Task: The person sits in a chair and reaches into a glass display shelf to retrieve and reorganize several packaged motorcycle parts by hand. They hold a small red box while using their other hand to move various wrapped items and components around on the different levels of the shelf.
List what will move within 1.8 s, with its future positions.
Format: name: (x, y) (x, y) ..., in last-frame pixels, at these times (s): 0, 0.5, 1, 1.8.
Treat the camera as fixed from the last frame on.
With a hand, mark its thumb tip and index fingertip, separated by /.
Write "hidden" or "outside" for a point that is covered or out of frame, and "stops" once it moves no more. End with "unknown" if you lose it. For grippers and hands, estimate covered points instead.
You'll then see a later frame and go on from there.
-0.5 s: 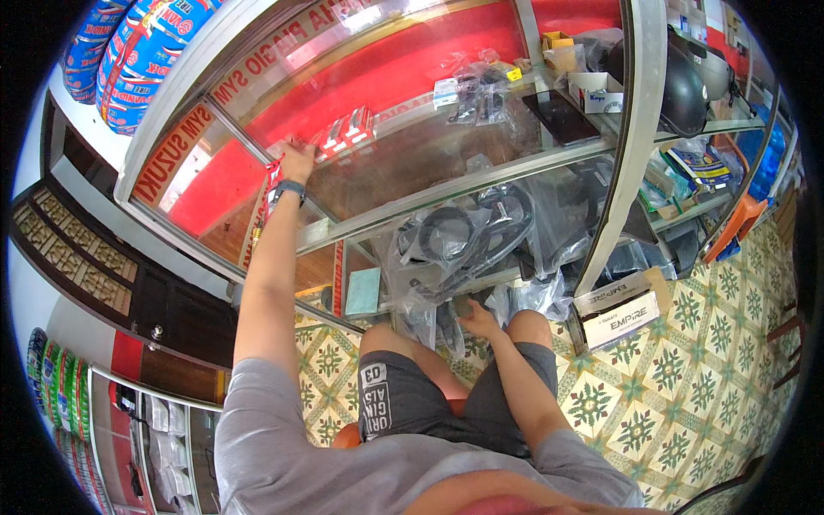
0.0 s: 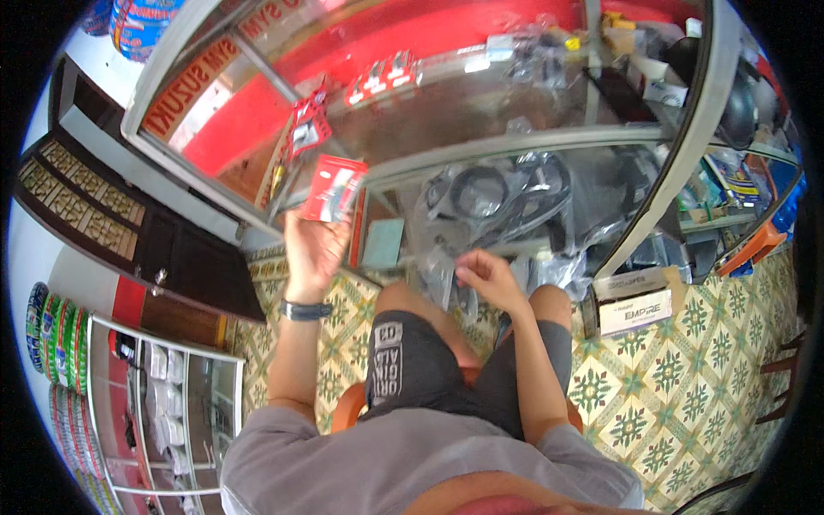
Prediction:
small red brake pad box: (335, 189) (418, 269) (415, 268) (377, 273)
left hand: (302, 197)/(331, 188) (372, 254)/(394, 243) (406, 262)/(413, 246) (370, 265)/(362, 244)
right hand: (462, 276)/(464, 265) (449, 284)/(464, 268) (448, 290)/(458, 281) (462, 270)/(460, 256)

